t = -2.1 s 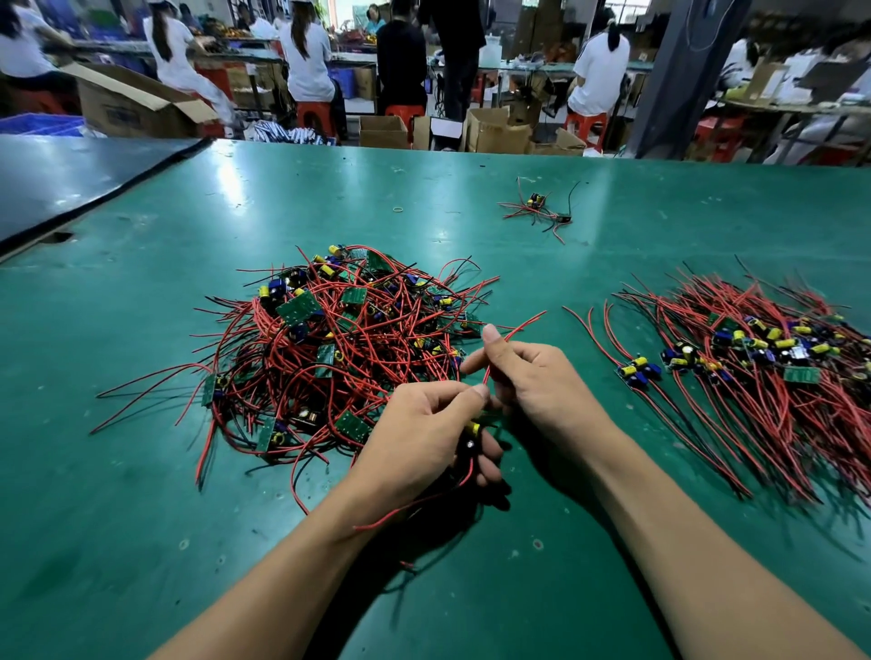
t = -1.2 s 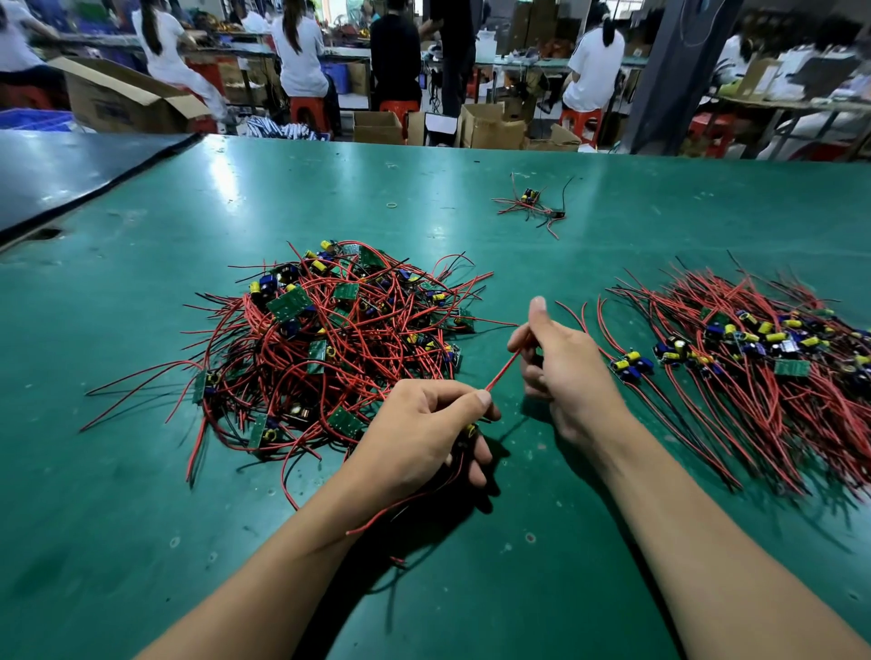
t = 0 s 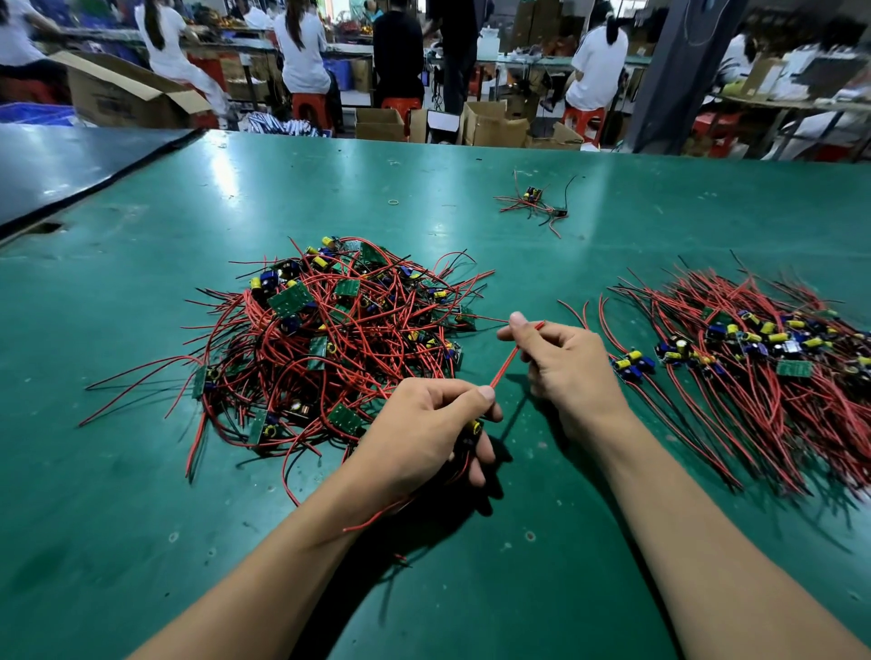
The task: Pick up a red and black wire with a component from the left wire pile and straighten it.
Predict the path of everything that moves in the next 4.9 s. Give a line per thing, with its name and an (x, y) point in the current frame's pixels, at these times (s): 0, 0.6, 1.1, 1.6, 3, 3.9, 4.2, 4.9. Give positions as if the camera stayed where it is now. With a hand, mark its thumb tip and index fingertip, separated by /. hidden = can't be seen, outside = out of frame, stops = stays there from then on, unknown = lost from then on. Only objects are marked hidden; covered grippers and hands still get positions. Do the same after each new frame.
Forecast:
small circuit board with red and black wires: (471, 431) (472, 435) (468, 431) (455, 347) (472, 393) (480, 397) (483, 405) (484, 412)
left hand: (491, 389)/(497, 420) (495, 395)/(500, 428) (484, 382)/(495, 412) (441, 336)/(453, 326) (470, 376)/(488, 377) (474, 387)/(498, 380) (481, 390)/(505, 393) (481, 402)/(512, 390)
right hand: (511, 312)/(498, 339) (532, 314)/(524, 363) (527, 294)/(502, 332) (469, 365)/(466, 380) (463, 334)/(446, 353) (478, 322)/(466, 355) (475, 324)/(464, 364) (464, 355)/(464, 401)

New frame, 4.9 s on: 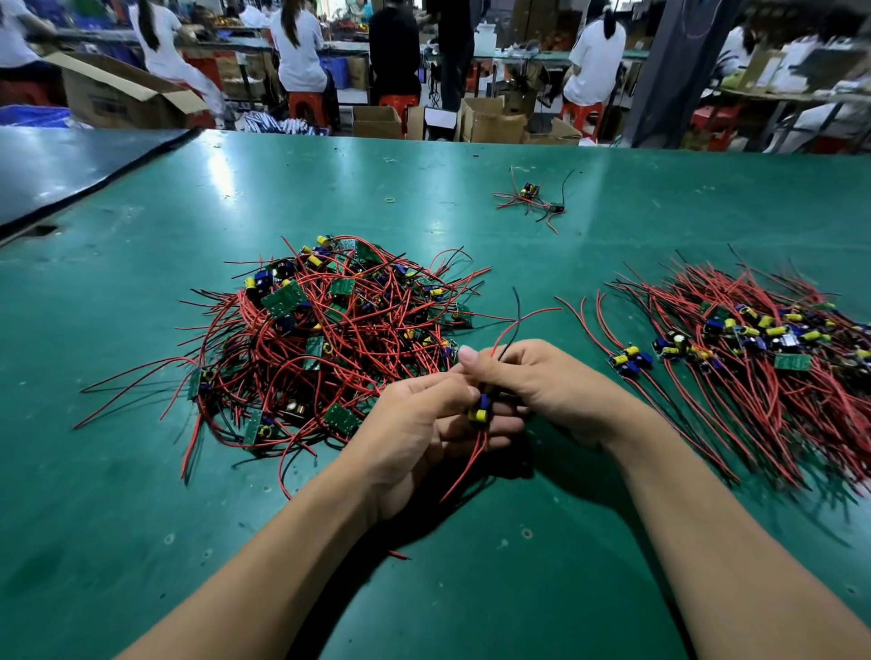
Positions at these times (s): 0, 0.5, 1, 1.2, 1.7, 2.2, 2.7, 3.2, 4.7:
small circuit board with red and black wires: (480, 410) (479, 418) (473, 415) (476, 415) (480, 423) (462, 423) (470, 428) (474, 436) (465, 433)
left hand: (477, 400)/(508, 387) (479, 393)/(497, 401) (483, 394)/(492, 407) (477, 392)/(489, 403) (491, 390)/(502, 403) (480, 382)/(490, 393) (487, 388)/(500, 403) (489, 395)/(502, 408) (481, 394)/(486, 399)
right hand: (460, 352)/(461, 399) (454, 368)/(425, 380) (471, 330)/(459, 366) (476, 319)/(458, 367) (490, 300)/(454, 357) (450, 336)/(431, 373) (488, 317)/(467, 359) (520, 295)/(493, 324) (500, 308)/(464, 333)

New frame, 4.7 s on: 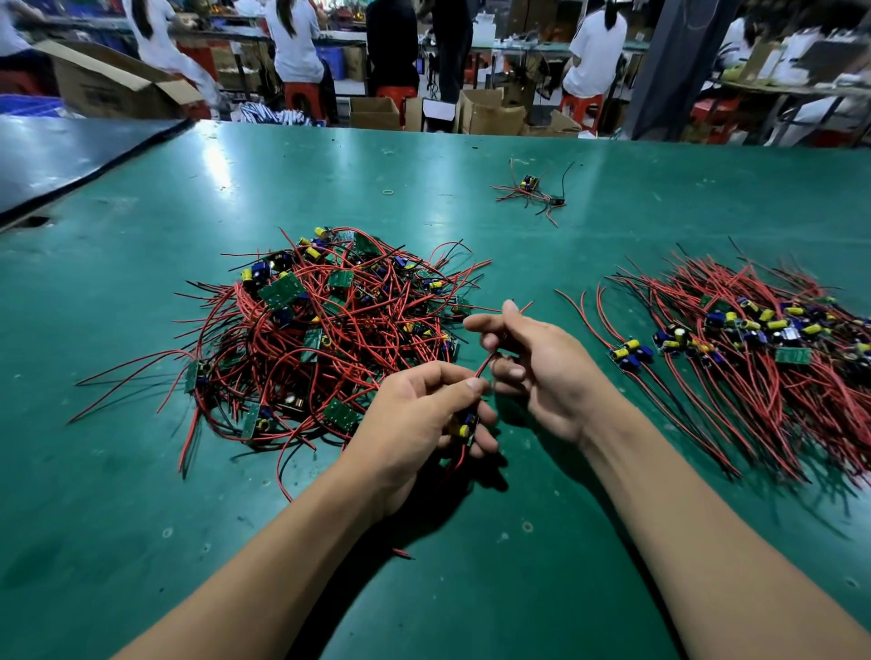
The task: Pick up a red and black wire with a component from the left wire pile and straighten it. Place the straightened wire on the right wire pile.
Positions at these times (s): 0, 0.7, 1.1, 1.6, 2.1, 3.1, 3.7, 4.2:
small circuit board with red and black wires: (464, 426) (464, 436) (467, 434) (466, 433) (465, 432) (458, 425) (471, 397) (508, 396)
left hand: (480, 386)/(486, 392) (474, 376)/(474, 393) (480, 377)/(484, 388) (481, 378)/(484, 389) (484, 379)/(488, 392) (475, 367)/(488, 382) (399, 311)/(476, 354) (430, 323)/(488, 352)
right hand: (500, 300)/(463, 325) (450, 332)/(438, 379) (495, 299)/(448, 340) (495, 307)/(472, 354) (506, 304)/(492, 336) (530, 275)/(484, 313) (482, 282)/(494, 318) (498, 378)/(496, 362)

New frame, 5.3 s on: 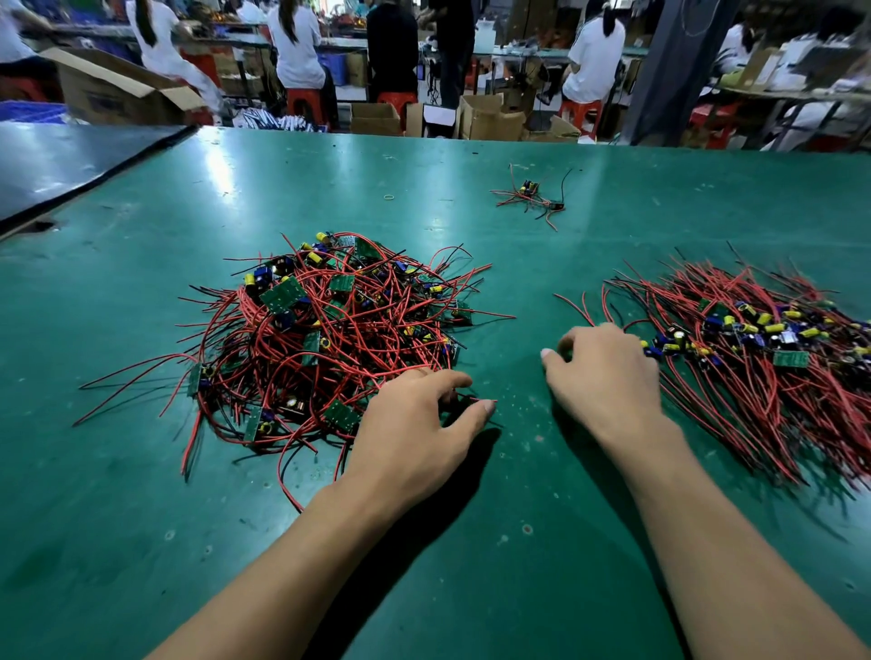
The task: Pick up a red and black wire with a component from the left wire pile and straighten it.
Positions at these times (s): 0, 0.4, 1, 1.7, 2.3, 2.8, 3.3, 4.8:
small circuit board with red and black wires: (607, 377) (646, 368) stops
small circuit board with red and black wires: hidden hidden hidden (614, 319) (512, 314) (473, 374) (466, 384) (462, 412)
left hand: (492, 398)/(472, 377) (467, 393)/(476, 390) (471, 385)/(475, 391) (473, 384)/(476, 379) (463, 361)/(458, 323) (468, 348)/(482, 354) (470, 358)/(474, 369) (466, 382)/(484, 388)
right hand: (548, 347)/(565, 346) (469, 370)/(467, 323) (462, 392)/(453, 367) (617, 290)/(604, 316) (521, 292)/(509, 329) (455, 314)/(479, 392) (457, 360)/(444, 345) (457, 333)/(463, 366)

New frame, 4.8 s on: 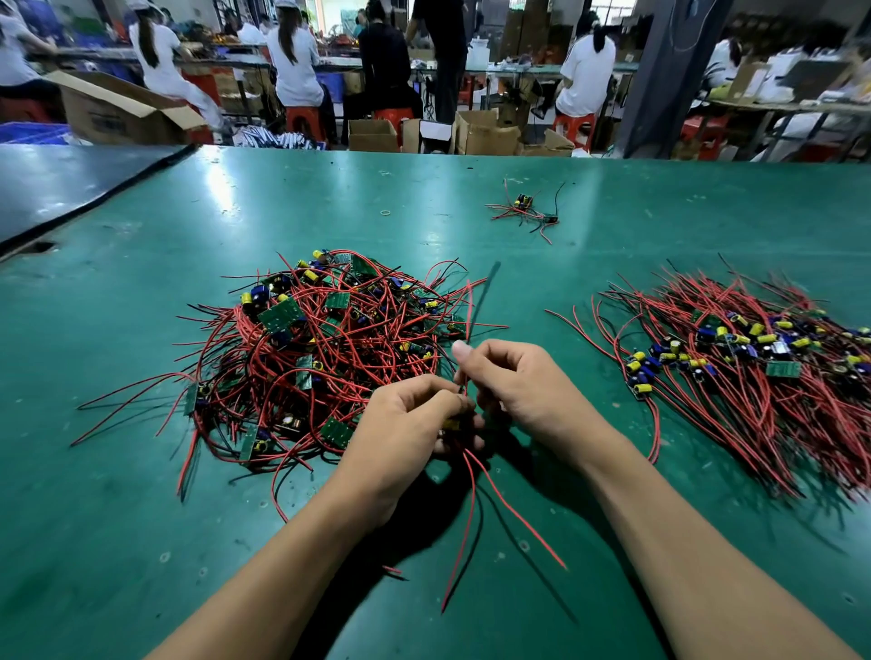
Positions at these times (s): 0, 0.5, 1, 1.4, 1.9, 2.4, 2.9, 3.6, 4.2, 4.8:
small circuit board with red and black wires: (457, 427) (461, 431) (453, 438) (459, 446) (459, 451) (457, 443) (463, 448) (416, 364) (480, 342) (474, 417)
left hand: (461, 398)/(479, 403) (475, 401)/(486, 419) (468, 394)/(472, 424) (482, 401)/(488, 431) (484, 405)/(492, 434) (474, 400)/(480, 428) (483, 404)/(490, 432) (408, 326)/(429, 340) (464, 377)/(475, 334) (475, 394)/(452, 389)
right hand: (451, 348)/(459, 381) (467, 342)/(455, 375) (449, 360)/(445, 386) (501, 332)/(491, 373) (521, 313)/(516, 355) (479, 338)/(471, 370) (535, 306)/(511, 344) (411, 392)/(450, 392) (492, 314)/(473, 335) (438, 369)/(458, 378)

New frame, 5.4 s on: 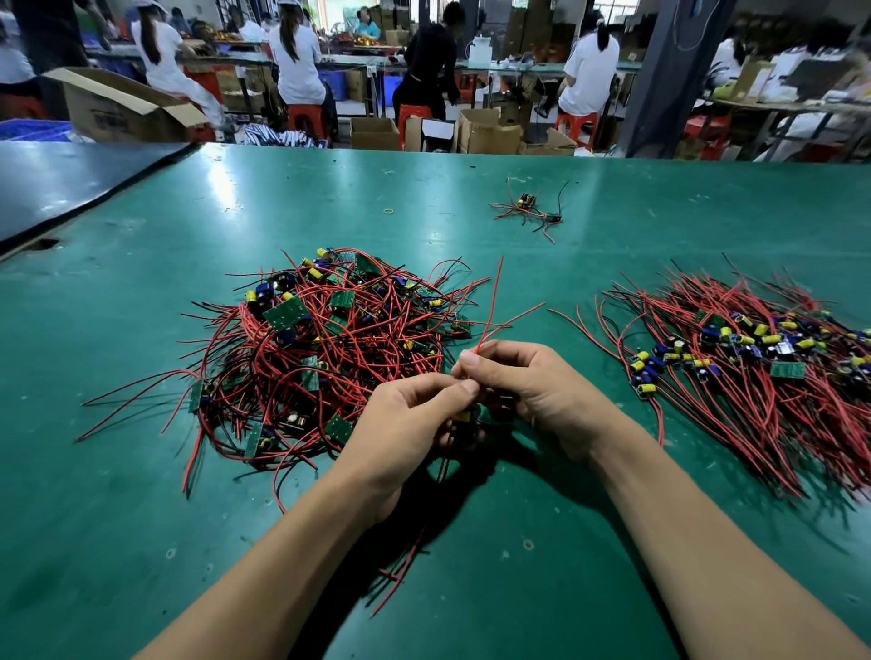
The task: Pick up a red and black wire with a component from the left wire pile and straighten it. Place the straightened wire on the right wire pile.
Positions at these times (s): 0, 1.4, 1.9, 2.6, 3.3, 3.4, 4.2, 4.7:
small circuit board with red and black wires: (460, 427) (443, 425) (460, 444) (464, 445) (454, 421) (458, 421) (544, 383) (602, 382)
left hand: (474, 390)/(486, 399) (459, 379)/(467, 390) (487, 403)/(491, 421) (484, 404)/(482, 426) (410, 337)/(472, 376) (401, 337)/(470, 374) (420, 345)/(480, 372) (427, 350)/(491, 385)
right hand: (458, 357)/(453, 370) (452, 360)/(431, 383) (501, 316)/(491, 347) (488, 331)/(477, 374) (534, 286)/(484, 336) (503, 298)/(490, 340) (519, 366)/(529, 356) (497, 368)/(510, 375)

